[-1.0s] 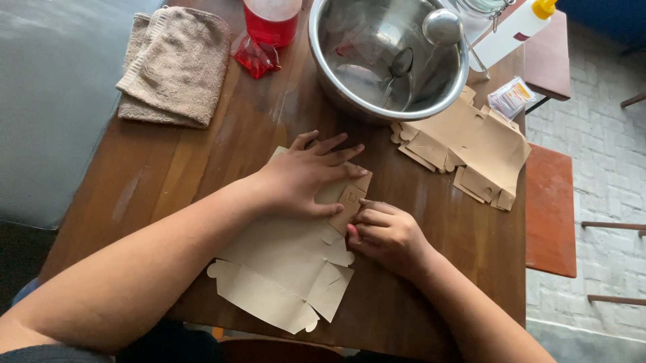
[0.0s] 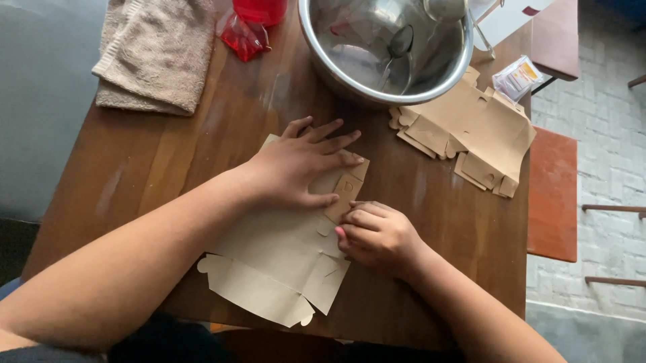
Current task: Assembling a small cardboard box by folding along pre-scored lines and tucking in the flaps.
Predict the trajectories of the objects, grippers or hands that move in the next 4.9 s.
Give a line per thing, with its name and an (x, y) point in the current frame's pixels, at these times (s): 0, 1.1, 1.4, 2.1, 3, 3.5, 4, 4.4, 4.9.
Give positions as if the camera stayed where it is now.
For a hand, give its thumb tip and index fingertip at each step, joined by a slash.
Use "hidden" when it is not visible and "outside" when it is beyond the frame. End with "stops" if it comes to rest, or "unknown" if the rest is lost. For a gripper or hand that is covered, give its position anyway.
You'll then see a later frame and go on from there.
right hand: (338, 230)/(345, 234) (356, 192)/(364, 201) (342, 220)/(351, 224) (353, 193)/(364, 200) (351, 202)/(360, 209) (358, 200)/(364, 204) (350, 206)/(359, 212) (360, 193)/(366, 200) (347, 208)/(358, 216)

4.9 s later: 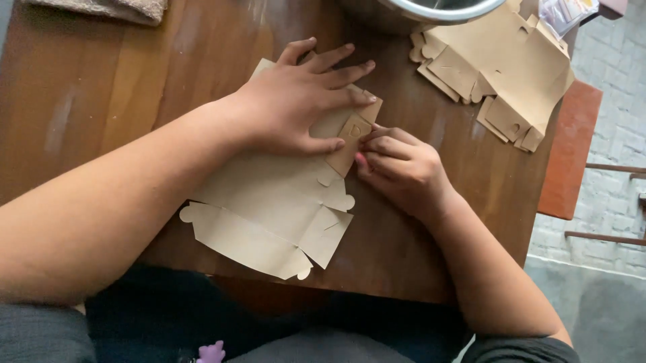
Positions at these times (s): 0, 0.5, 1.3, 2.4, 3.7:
left hand: (341, 145)/(372, 102) (341, 145)/(371, 101) (341, 147)/(370, 99) (344, 141)/(373, 100) (331, 78)/(353, 35)
right hand: (355, 155)/(367, 165) (339, 169)/(367, 129) (335, 168)/(375, 120) (358, 131)/(394, 109) (368, 118)/(401, 106)

